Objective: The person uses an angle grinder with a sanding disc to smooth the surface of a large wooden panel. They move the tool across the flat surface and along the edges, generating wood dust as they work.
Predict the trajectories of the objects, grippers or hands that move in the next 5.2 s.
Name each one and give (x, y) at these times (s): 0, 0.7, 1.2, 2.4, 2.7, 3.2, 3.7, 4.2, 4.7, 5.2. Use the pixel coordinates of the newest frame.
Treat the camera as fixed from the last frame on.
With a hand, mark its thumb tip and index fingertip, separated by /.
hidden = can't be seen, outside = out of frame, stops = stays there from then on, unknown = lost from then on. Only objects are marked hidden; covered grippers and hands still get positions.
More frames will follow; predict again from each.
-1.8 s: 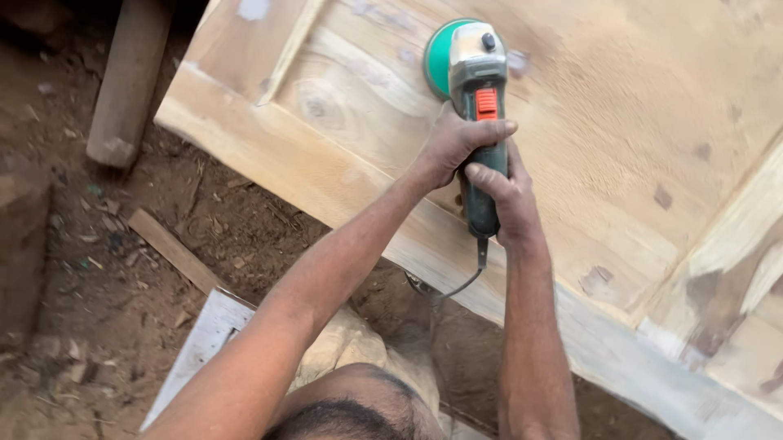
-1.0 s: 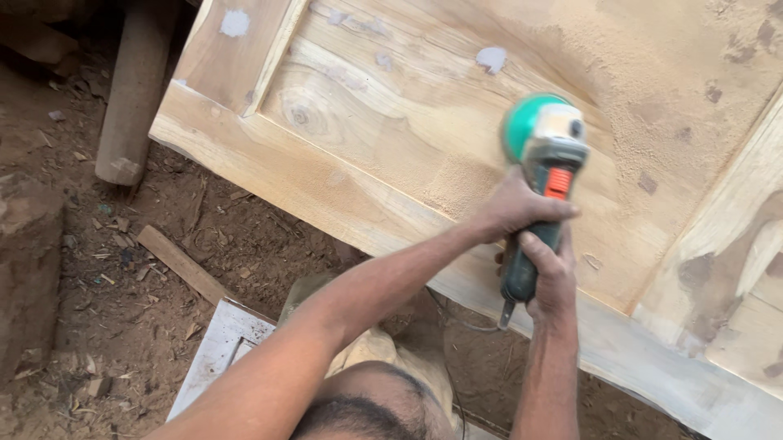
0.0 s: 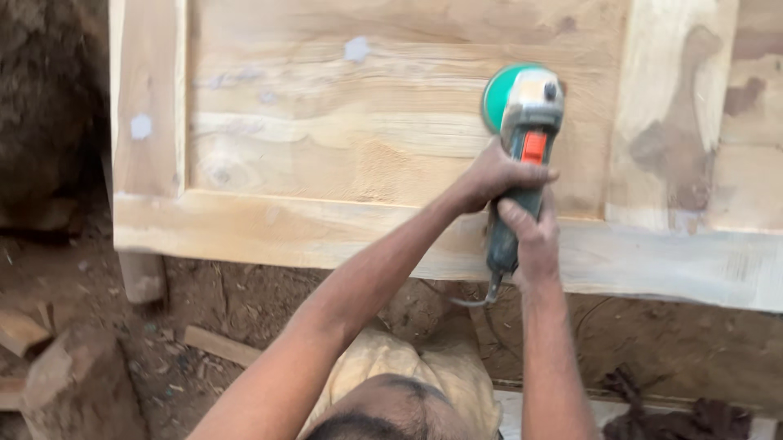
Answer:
angle grinder with green sanding disc: (529, 152) (563, 142) (482, 203) (514, 227) (502, 226) (455, 216) (518, 213) (521, 227) (419, 212) (398, 213)
left hand: (554, 175)/(538, 158) (583, 164)/(565, 148) (497, 230)/(489, 195) (520, 260)/(518, 217) (503, 259)/(506, 217) (468, 249)/(464, 206) (528, 249)/(519, 205) (528, 257)/(520, 220) (435, 242)/(424, 200) (414, 240)/(408, 211)
right hand: (505, 204)/(519, 174) (540, 193)/(550, 161) (454, 251)/(476, 224) (469, 267)/(514, 246) (455, 262)/(496, 243) (422, 261)/(466, 235) (482, 263)/(513, 233) (481, 270)/(509, 242) (395, 267)/(421, 230) (376, 271)/(397, 239)

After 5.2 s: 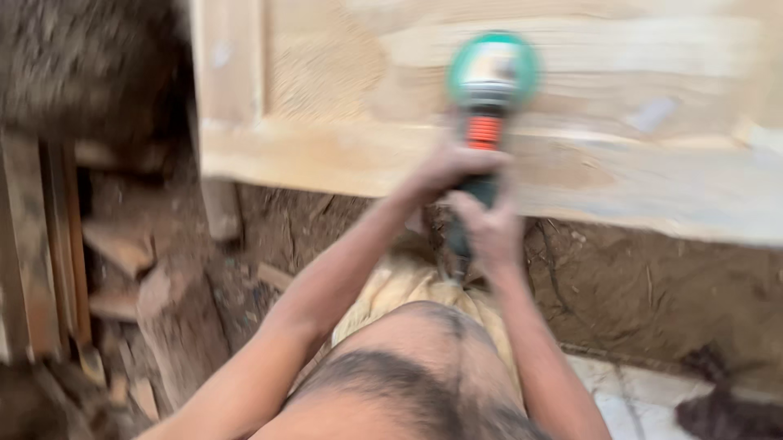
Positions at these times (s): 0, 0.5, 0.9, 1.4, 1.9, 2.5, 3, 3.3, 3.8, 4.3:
angle grinder with green sanding disc: (483, 133) (499, 145) (520, 138) (482, 120) (577, 124) (416, 101) (464, 23) (612, 11) outside outside
left hand: (500, 163)/(493, 134) (527, 166)/(509, 136) (555, 150)/(519, 130) (517, 121)/(497, 107) (621, 119)/(582, 105) (440, 89)/(431, 89) (494, 11)/(481, 22) (657, 16)/(635, 17) outside outside
right hand: (457, 193)/(479, 163) (481, 210)/(501, 167) (524, 206)/(529, 164) (513, 178)/(503, 123) (612, 184)/(600, 119) (455, 145)/(442, 99) (473, 85)/(476, 45) (606, 83)/(608, 48) outside outside

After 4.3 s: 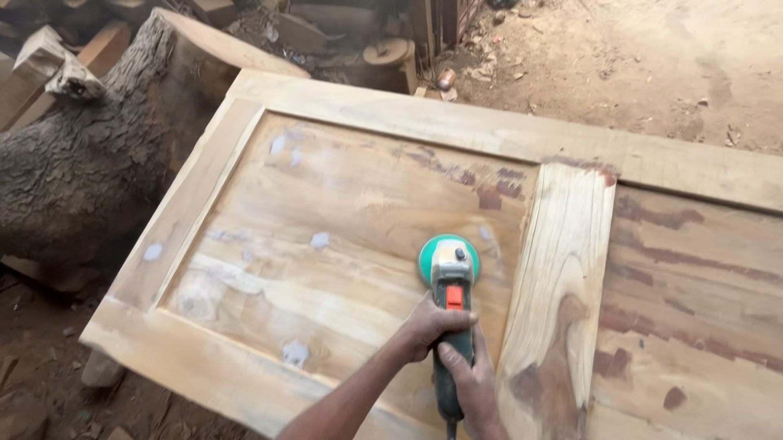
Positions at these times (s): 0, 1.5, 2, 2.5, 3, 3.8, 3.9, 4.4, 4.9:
angle grinder with green sanding disc: (453, 307) (517, 211) (479, 207) (506, 224) (485, 241) (459, 199) (473, 205) (473, 214) (488, 226)
left hand: (473, 316)/(468, 302) (534, 216)/(528, 219) (496, 211)/(489, 216) (523, 232)/(513, 231) (503, 254)/(494, 254) (478, 206)/(473, 208) (493, 212)/(489, 212) (493, 223)/(488, 219) (511, 239)/(505, 236)
right hand: (446, 347)/(457, 322) (511, 239)/(521, 219) (477, 238)/(486, 216) (500, 257)/(509, 235) (481, 281)/(493, 254) (457, 230)/(466, 211) (472, 238)/(479, 220) (470, 247)/(476, 227) (483, 262)/(492, 242)

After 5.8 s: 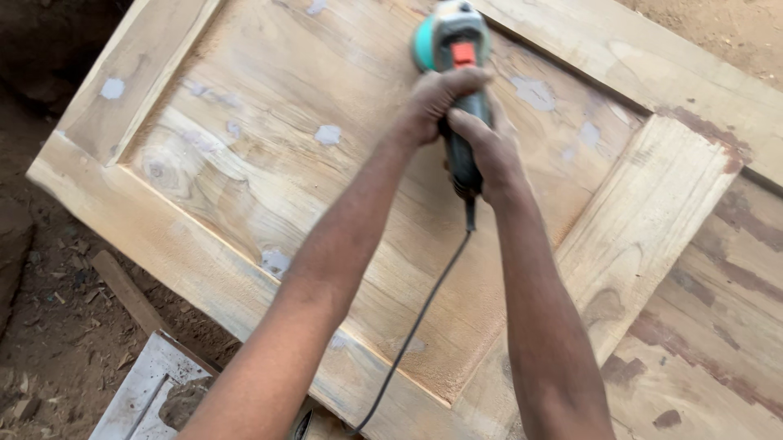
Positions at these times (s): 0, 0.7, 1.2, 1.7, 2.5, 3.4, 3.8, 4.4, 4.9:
angle grinder with green sanding disc: (460, 71) (596, 166) (550, 140) (407, 53) (503, 192) (524, 51) (598, 98) (736, 204) outside
left hand: (484, 78)/(479, 80) (624, 179)/(606, 176) (581, 151)/(566, 149) (433, 53)/(435, 55) (526, 208)/(513, 201) (548, 56)/(545, 62) (626, 110)/(614, 110) (765, 226)/(728, 220) outside/(763, 255)
right hand: (455, 114)/(468, 90) (581, 212)/(586, 187) (540, 188)/(548, 157) (404, 96)/(410, 71) (478, 248)/(493, 219) (512, 101)/(503, 102) (588, 152)/(608, 115) (715, 257)/(724, 221) (758, 295)/(772, 256)

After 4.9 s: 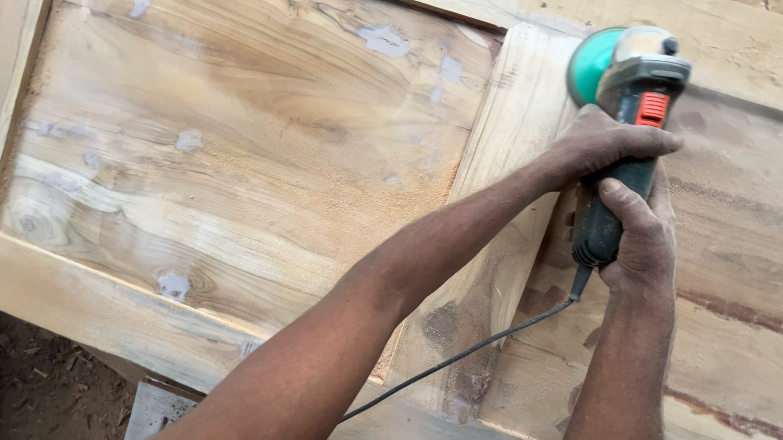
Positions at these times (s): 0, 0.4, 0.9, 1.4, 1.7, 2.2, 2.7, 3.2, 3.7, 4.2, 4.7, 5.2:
angle grinder with green sanding disc: (637, 122) (666, 98) (493, 20) (518, 39) (599, 59) (731, 126) (696, 109) (537, 70) (583, 158) (514, 310) outside outside
left hand: (669, 147)/(639, 149) (708, 126)/(671, 125) (518, 1)/(519, 17) outside (631, 26)/(613, 31) outside/(757, 110) (739, 115)/(699, 118) (560, 65)/(554, 70) (613, 182)/(592, 172) (542, 338)/(528, 310) outside outside
right hand: (605, 193)/(628, 148) (620, 163)/(645, 120) (476, 60)/(511, 4) (499, 39)/outside (584, 74)/(619, 33) (722, 139)/(739, 109) (663, 151)/(703, 115) (526, 123)/(561, 70) (552, 227)/(576, 180) (466, 385)/(510, 325) outside outside

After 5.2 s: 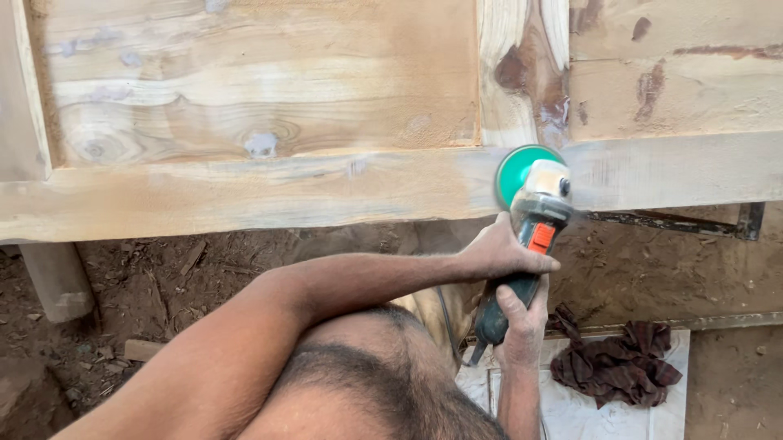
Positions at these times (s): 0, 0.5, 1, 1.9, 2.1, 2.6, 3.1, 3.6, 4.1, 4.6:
angle grinder with green sanding disc: (533, 240) (558, 125) (556, 208) (519, 97) (525, 55) outside outside (514, 144) (524, 248) (509, 151)
left hand: (551, 268)/(525, 244) (577, 156)/(556, 142) (572, 239)/(549, 222) (547, 114)/(524, 98) (554, 70)/(530, 69) outside outside (543, 163)/(519, 142) (547, 270)/(510, 234) (536, 172)/(516, 158)
right hand: (503, 290)/(530, 254) (537, 177)/(554, 149) (523, 255)/(547, 225) (504, 149)/(517, 121) (515, 104)/(522, 78) outside outside (497, 204)/(511, 169) (502, 304)/(522, 260) (500, 216)/(506, 178)

